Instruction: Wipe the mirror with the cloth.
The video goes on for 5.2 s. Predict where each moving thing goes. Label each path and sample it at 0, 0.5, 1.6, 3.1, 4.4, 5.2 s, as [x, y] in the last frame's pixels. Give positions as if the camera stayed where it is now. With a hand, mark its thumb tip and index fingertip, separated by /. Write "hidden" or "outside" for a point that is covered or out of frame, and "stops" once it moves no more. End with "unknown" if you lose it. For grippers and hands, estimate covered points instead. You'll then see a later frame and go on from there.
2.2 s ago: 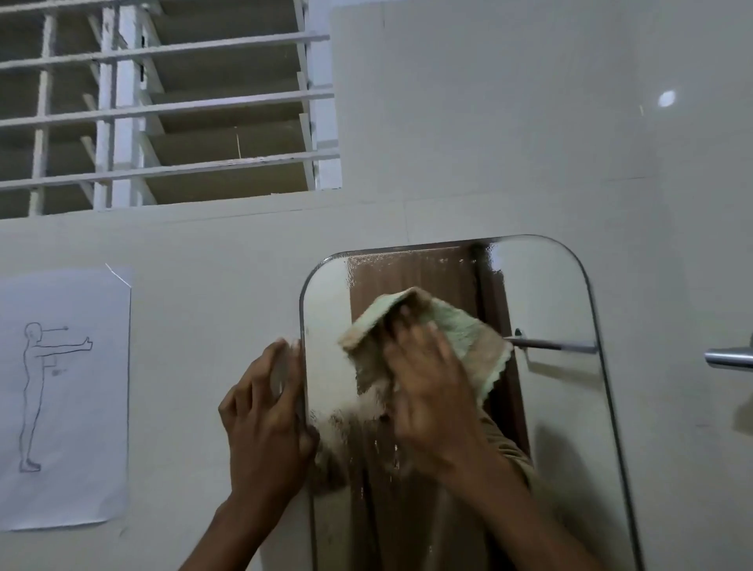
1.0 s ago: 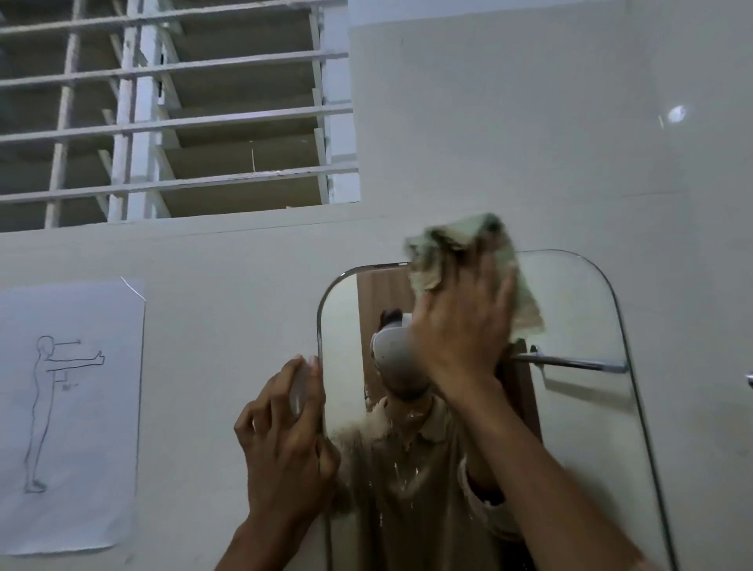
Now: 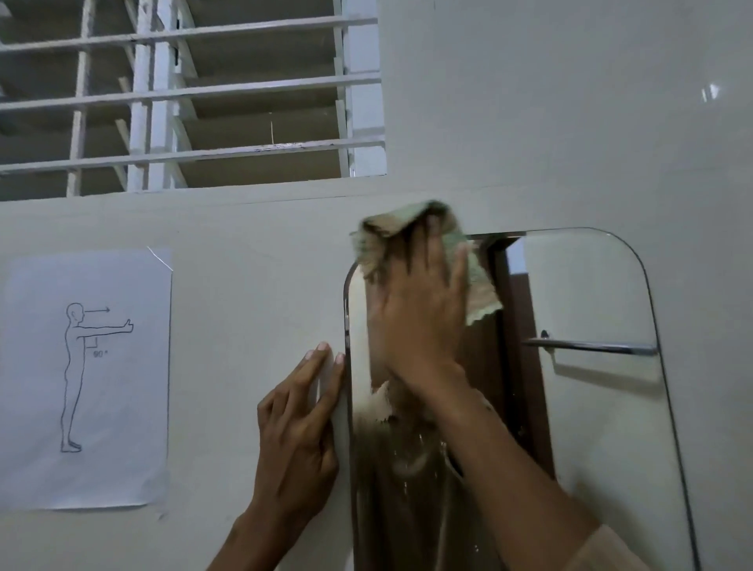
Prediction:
light green cloth: [424, 253] [513, 318] [596, 251] [587, 422] [408, 540] outside
left hand: [323, 420]/[336, 355] [329, 428]/[339, 365] [324, 430]/[344, 380] [316, 505]/[350, 443] [332, 543]/[349, 460] outside/[349, 496]
right hand: [386, 272]/[405, 223] [474, 349]/[474, 299] [550, 258]/[571, 239] [551, 451]/[565, 405] outside/[378, 516] outside

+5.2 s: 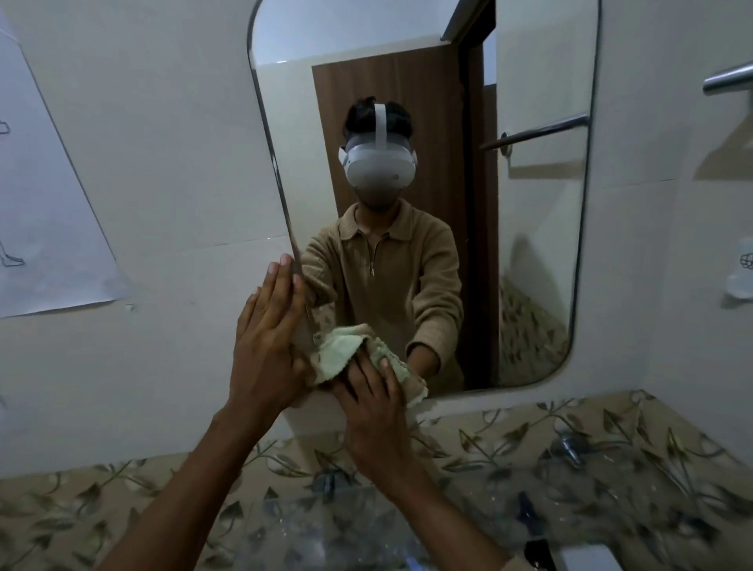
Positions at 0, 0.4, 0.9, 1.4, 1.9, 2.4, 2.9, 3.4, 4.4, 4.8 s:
light green cloth: [362, 363] [504, 370] [352, 444] [399, 373] [415, 376] [382, 389] [472, 318] [445, 341] [513, 125] [509, 152]
left hand: [290, 348]/[296, 273] [290, 344]/[297, 273] [287, 348]/[297, 272] [292, 341]/[297, 273] [290, 342]/[296, 272] [291, 346]/[296, 272] [285, 330]/[294, 267] [260, 317]/[296, 267] [267, 191]/[269, 169] [239, 174]/[255, 123]
right hand: [345, 389]/[331, 356] [509, 366]/[519, 355] [376, 423]/[357, 408] [422, 363]/[433, 347] [415, 381]/[424, 353] [388, 398]/[376, 365] [475, 322]/[490, 292] [454, 343]/[460, 317] [521, 132]/[537, 85] [532, 144]/[523, 116]

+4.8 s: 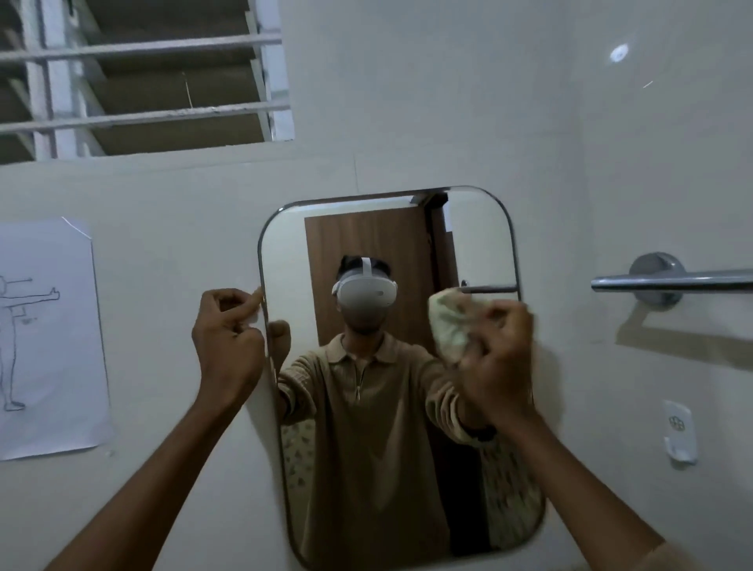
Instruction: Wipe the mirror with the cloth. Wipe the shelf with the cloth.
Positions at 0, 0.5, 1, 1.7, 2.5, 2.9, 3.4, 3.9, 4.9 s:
light green cloth: [459, 321] [318, 285] [422, 193] [447, 196] [304, 430] [351, 534] [513, 510] outside outside
left hand: [237, 335]/[257, 296] [242, 334]/[263, 292] [253, 328]/[273, 299] [271, 351]/[271, 307] [241, 417]/[253, 390] [275, 493]/[278, 445] [289, 523]/[286, 475] [294, 559]/[285, 487] outside
right hand: [476, 317]/[466, 295] [319, 290]/[313, 248] [432, 197]/[431, 168] [460, 199]/[464, 176] [297, 457]/[280, 416] [345, 569]/[319, 531] [527, 520]/[539, 491] outside/[442, 540] outside

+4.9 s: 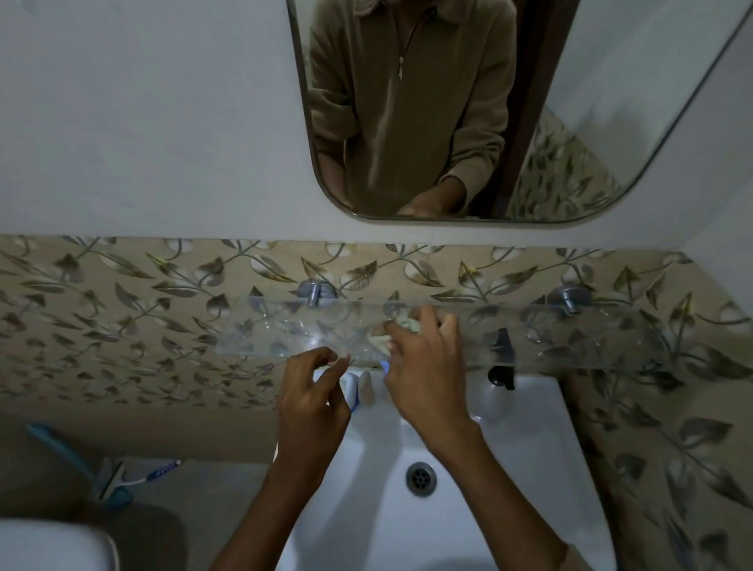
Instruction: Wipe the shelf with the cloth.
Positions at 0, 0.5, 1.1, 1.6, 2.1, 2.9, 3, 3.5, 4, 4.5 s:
light green cloth: [397, 336] [460, 319] [405, 310] [324, 334] [264, 323] [235, 348] [260, 339] [260, 330] [322, 333] [279, 341]
left hand: [320, 383]/[339, 357] [307, 389]/[320, 356] [225, 387]/[231, 353] [223, 351]/[213, 344] [236, 358]/[227, 309] [229, 385]/[246, 349] [225, 381]/[236, 337] [215, 375]/[218, 347] [234, 384]/[211, 325] [233, 393]/[217, 324]
right hand: [395, 350]/[388, 326] [466, 326]/[458, 307] [417, 314]/[399, 297] [331, 336]/[307, 326] [280, 326]/[248, 314] [259, 348]/[221, 346] [286, 338]/[246, 338] [274, 330]/[250, 319] [341, 347]/[310, 329] [297, 368]/[265, 341]

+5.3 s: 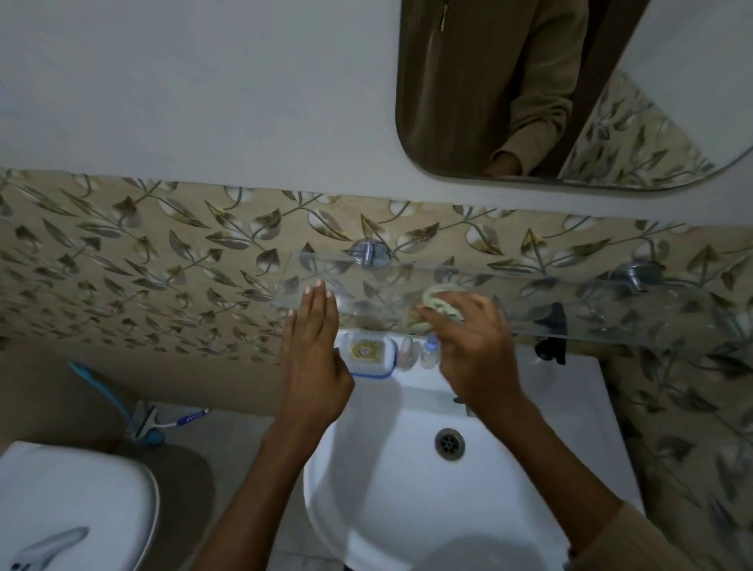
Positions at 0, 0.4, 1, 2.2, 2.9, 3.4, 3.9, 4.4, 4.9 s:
light green cloth: [439, 308] [424, 305] [447, 282] [541, 313] [554, 314] [673, 303] [643, 312] [672, 318] [667, 328]
left hand: [332, 353]/[326, 291] [356, 360]/[359, 297] [366, 355]/[364, 296] [447, 355]/[460, 307] [500, 366]/[520, 314] [511, 365]/[537, 311] stops
right hand: [461, 336]/[428, 306] [443, 341]/[415, 300] [425, 291]/[443, 254] [516, 341]/[528, 290] [551, 320]/[555, 295] [664, 319]/[666, 287] [655, 336]/[632, 311] [685, 337]/[669, 312] [664, 342]/[649, 331]

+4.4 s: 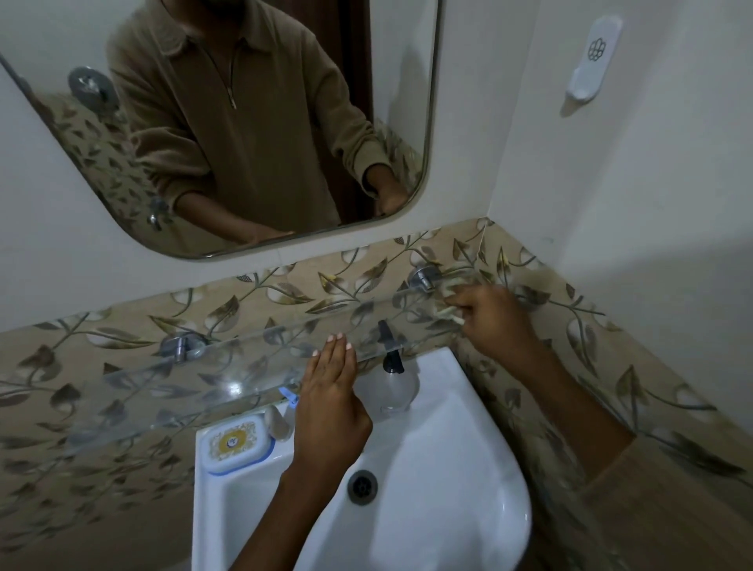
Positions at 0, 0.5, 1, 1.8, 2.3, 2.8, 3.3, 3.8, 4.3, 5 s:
light green cloth: [453, 303] [449, 313] [440, 306] [478, 292] [478, 297] [387, 328] [302, 359] [345, 326] [414, 320] [319, 359]
left hand: [345, 399]/[349, 338] [346, 401]/[349, 342] [347, 400]/[349, 343] [345, 404]/[349, 345] [344, 402]/[349, 340] [326, 408]/[331, 352] [208, 461]/[220, 403] [216, 462]/[222, 402] [153, 462]/[164, 420] [143, 458]/[161, 423]
right hand: [463, 315]/[448, 300] [447, 326]/[438, 321] [493, 273]/[478, 252] [474, 307]/[480, 302] [488, 302]/[495, 301] [392, 321]/[397, 328] [290, 398]/[279, 343] [304, 344]/[322, 310] [409, 318]/[417, 298] [306, 343]/[339, 309]

